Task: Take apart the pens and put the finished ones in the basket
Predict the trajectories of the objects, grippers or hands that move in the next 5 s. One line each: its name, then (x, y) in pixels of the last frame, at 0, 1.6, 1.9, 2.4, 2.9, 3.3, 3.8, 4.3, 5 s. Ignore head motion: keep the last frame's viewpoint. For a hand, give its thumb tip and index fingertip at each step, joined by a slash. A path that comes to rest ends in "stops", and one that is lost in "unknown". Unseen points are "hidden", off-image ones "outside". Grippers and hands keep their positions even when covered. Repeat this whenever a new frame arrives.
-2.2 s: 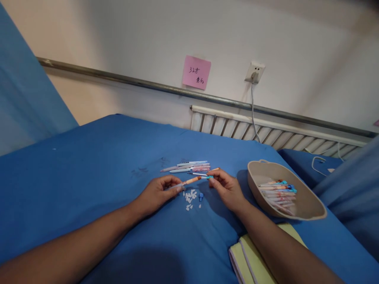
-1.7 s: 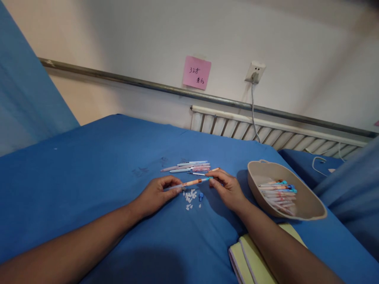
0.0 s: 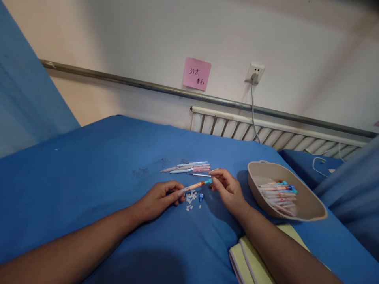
orange and white pen with teal cap: (194, 186) (280, 172) (279, 176) (279, 177) hidden hidden hidden hidden hidden
white ink refill: (201, 175) hidden hidden hidden hidden (202, 174) (198, 178) (198, 182) (197, 181)
left hand: (185, 193)/(188, 196) (275, 175)/(271, 175) (272, 178)/(269, 177) (271, 179)/(269, 178) (247, 165)/(241, 164) (167, 175)/(167, 173) (172, 178)/(176, 176) (167, 176)/(172, 173) (167, 176)/(171, 175)

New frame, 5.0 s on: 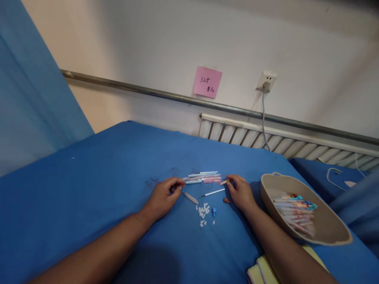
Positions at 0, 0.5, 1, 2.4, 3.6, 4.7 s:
grey pen grip section: (191, 198) (191, 198) (191, 198) (191, 191) (187, 187) (185, 191)
white ink refill: hidden hidden (206, 181) (209, 183) (208, 187) (200, 194)
pink patterned pen barrel: (212, 181) (210, 181) (211, 188) (214, 194) stops
left hand: (181, 188)/(185, 185) (186, 191)/(191, 188) (179, 185)/(185, 183) (189, 192)/(189, 192) (185, 188)/(187, 188) (187, 195)/(189, 189)
right hand: (228, 182)/(224, 178) (219, 184)/(214, 176) (220, 186)/(214, 186) (218, 188)/(216, 189) (218, 189)/(215, 190) (211, 196)/(210, 195)

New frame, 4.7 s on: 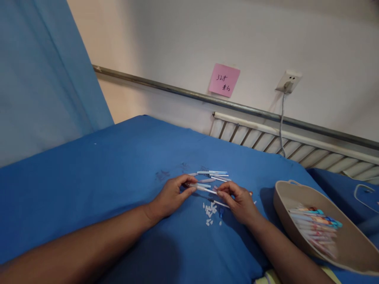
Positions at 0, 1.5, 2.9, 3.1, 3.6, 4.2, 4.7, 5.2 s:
white ink refill: (208, 190) (217, 189) (206, 190) (205, 190) (212, 187) (215, 186) (207, 195) (218, 184)
left hand: (195, 189)/(198, 184) (193, 186)/(194, 185) (197, 187)/(196, 184) (199, 189)/(198, 186) (193, 182)/(191, 177) (193, 183)/(191, 179) (198, 191)/(198, 190) (193, 184)/(192, 182)
right hand: (219, 193)/(218, 193) (227, 191)/(223, 194) (213, 196)/(212, 197) (212, 195)/(211, 197) (219, 192)/(218, 194) (223, 189)/(219, 191) (218, 196)/(214, 197) (229, 184)/(227, 191)

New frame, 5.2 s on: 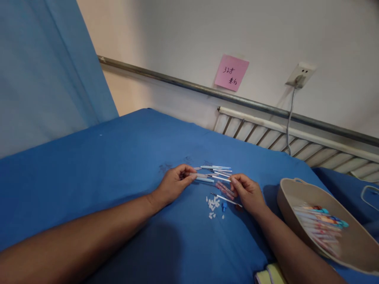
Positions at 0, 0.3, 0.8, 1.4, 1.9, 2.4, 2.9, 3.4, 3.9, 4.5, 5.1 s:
grey pen grip section: (199, 175) (200, 175) (200, 175) (205, 189) (200, 180) hidden hidden hidden hidden hidden hidden
white ink refill: (221, 178) (222, 179) (222, 178) (215, 192) (226, 176) (246, 176) (238, 181) (239, 181) (242, 179) stops
left hand: (197, 176)/(196, 175) (196, 175)/(195, 173) (196, 175)/(195, 174) (205, 190)/(206, 191) (199, 181)/(197, 181) (211, 191)/(214, 187) (214, 188)/(213, 189) (211, 182)/(211, 184) (216, 191)/(220, 187) (221, 182)/(223, 180) (220, 181)/(219, 183)
right hand: (232, 179)/(230, 185) (232, 179)/(230, 186) (233, 178)/(231, 185) (218, 189)/(214, 191) (236, 176)/(235, 180) (252, 174)/(251, 174) (245, 176)/(239, 181) (241, 178)/(238, 182) (247, 178)/(244, 181) stops

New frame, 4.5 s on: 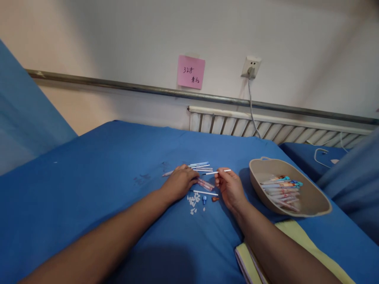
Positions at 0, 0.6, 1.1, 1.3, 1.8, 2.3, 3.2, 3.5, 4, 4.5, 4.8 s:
white ink refill: (217, 172) (216, 174) (215, 173) (215, 173) (216, 173) (213, 175) (200, 183) (200, 183) (202, 182) (200, 185) (197, 190)
left hand: (199, 182)/(201, 179) (197, 181)/(197, 183) (194, 179)/(195, 179) (194, 180)/(195, 179) (194, 181)/(195, 180) (195, 181)/(195, 180) (197, 181)/(197, 175) (197, 184)/(197, 172) (178, 189)/(182, 187) (182, 187)/(184, 185) (182, 189)/(185, 187)
right hand: (220, 169)/(220, 172) (218, 170)/(218, 173) (217, 170)/(216, 172) (217, 170)/(216, 172) (217, 171)/(217, 173) (214, 172)/(213, 175) (203, 188)/(197, 181) (203, 186)/(196, 181) (203, 184)/(199, 181) (204, 188)/(197, 183) (203, 194)/(193, 188)

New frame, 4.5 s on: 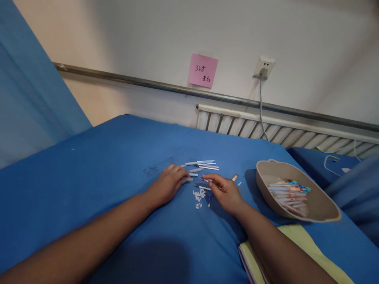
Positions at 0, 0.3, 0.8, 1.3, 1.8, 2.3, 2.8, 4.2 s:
grey pen grip section: (188, 179) (190, 179) (190, 182) (191, 185) (201, 199) (207, 210) (189, 182) (187, 177)
white ink refill: (206, 180) (203, 184) (201, 187) (201, 187) (208, 199) (217, 202) (194, 170) (193, 169)
left hand: (189, 181)/(190, 179) (188, 182)/(191, 181) (190, 184)/(194, 184) (191, 187)/(196, 186) (204, 202)/(209, 202) (213, 211)/(215, 211) (193, 180)/(196, 178) (192, 178)/(192, 176)
right hand: (210, 183)/(202, 178) (209, 188)/(199, 182) (208, 191)/(198, 186) (207, 191)/(198, 188) (210, 182)/(202, 181) (236, 165)/(213, 169) (227, 166)/(227, 167) (215, 184)/(213, 182)

